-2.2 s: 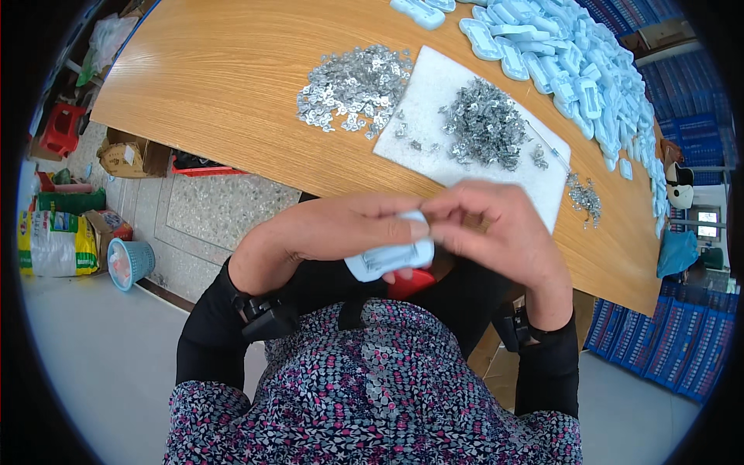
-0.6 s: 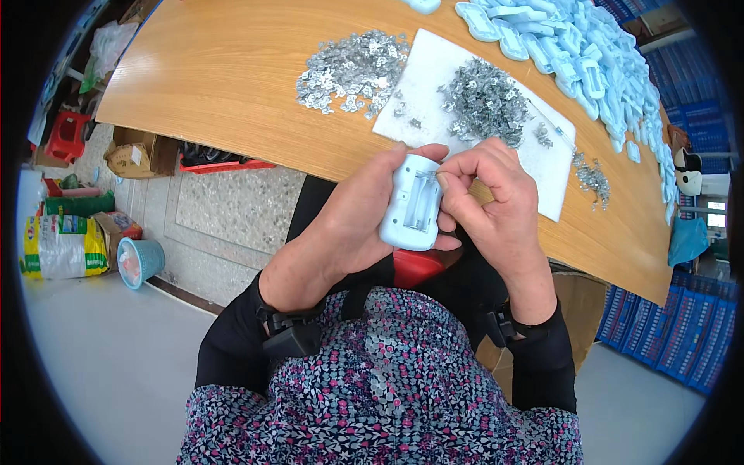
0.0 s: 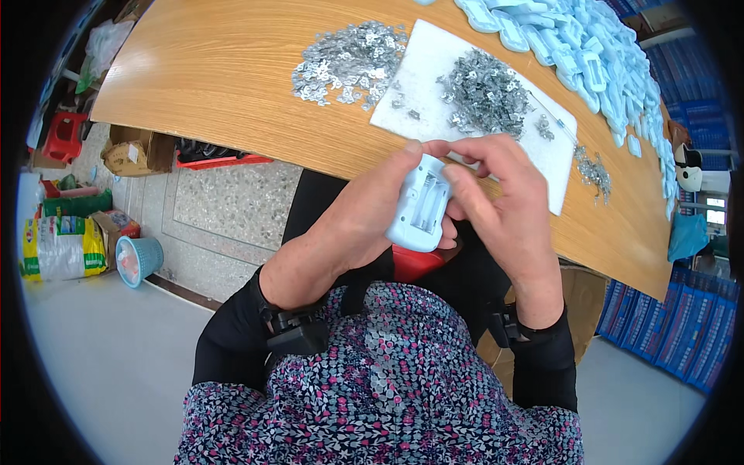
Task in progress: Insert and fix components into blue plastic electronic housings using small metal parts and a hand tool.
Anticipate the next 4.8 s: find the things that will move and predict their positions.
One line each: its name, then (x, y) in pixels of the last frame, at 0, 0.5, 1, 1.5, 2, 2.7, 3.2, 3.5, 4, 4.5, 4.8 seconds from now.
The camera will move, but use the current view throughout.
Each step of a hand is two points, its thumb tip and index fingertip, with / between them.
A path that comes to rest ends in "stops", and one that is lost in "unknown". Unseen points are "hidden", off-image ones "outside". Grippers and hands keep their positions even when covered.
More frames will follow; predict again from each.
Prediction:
light blue plastic housing: (421, 203) (443, 220) (426, 204) (445, 209) (366, 156) (346, 149) (351, 153) (354, 152) (362, 136) (392, 146) (394, 149)
small metal spring contact: hidden hidden hidden hidden hidden (413, 116) (413, 115) (414, 115) (420, 124) (432, 153) (435, 153)
left hand: (409, 146)/(450, 160) (432, 197)/(457, 159) (437, 165)/(473, 178) (459, 161)/(478, 170) (362, 126)/(391, 120) (355, 130)/(372, 103) (361, 136)/(374, 110) (366, 137)/(378, 109) (390, 126)/(399, 98) (421, 148)/(426, 119) (424, 150)/(426, 119)
right hand: (461, 178)/(453, 149) (461, 176)/(451, 180) (467, 199)/(452, 175) (537, 193)/(525, 182) (464, 135)/(461, 126) (430, 121)/(432, 117) (429, 116)/(432, 122) (431, 116)/(432, 120) (442, 127)/(446, 124) (447, 168)/(449, 153) (450, 155)/(445, 154)

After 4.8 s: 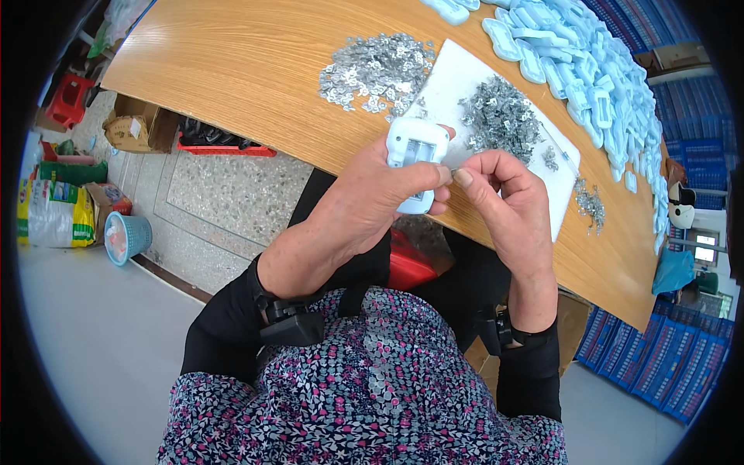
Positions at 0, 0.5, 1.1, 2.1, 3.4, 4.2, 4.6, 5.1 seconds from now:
light blue plastic housing: (415, 164) (428, 190) (435, 196) (433, 225) hidden hidden hidden hidden
left hand: (447, 170)/(447, 139) (416, 141)/(453, 153) (424, 143)/(460, 159) (452, 199)/(490, 193) (426, 277)/(427, 272) (431, 271)/(435, 264) unknown
right hand: (468, 177)/(462, 175) (467, 187)/(466, 173) (479, 203)/(479, 180) (471, 218)/(463, 190) (537, 318)/(531, 317) (596, 283)/(597, 275) (590, 248)/(595, 239) (586, 259)/(601, 248)

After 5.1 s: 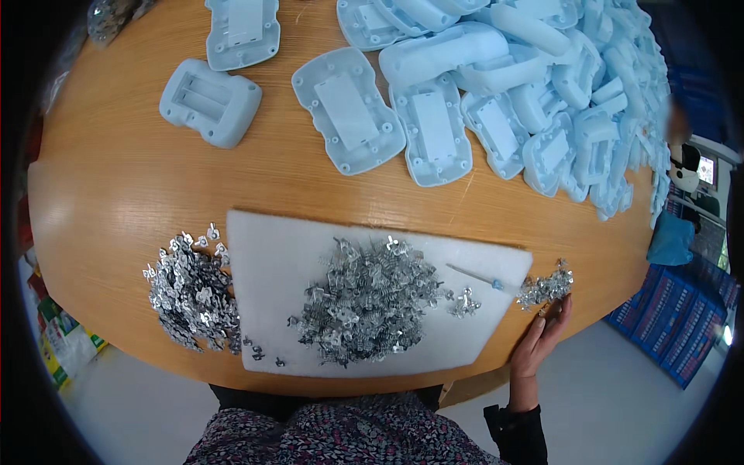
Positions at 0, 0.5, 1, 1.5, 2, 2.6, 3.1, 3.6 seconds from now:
left hand: (406, 277)/(415, 265) (381, 256)/(389, 245) (371, 245)/(379, 235) (304, 210)/(311, 197) (185, 213)/(189, 199) (175, 216)/(179, 201) (174, 227)/(178, 208) (340, 343)/(341, 324)
right hand: (544, 318)/(568, 298) (541, 318)/(566, 297) (542, 320)/(566, 298) (541, 314)/(564, 294) (522, 287)/(547, 262) (536, 295)/(561, 271) (547, 300)/(570, 282) (550, 288)/(571, 274)

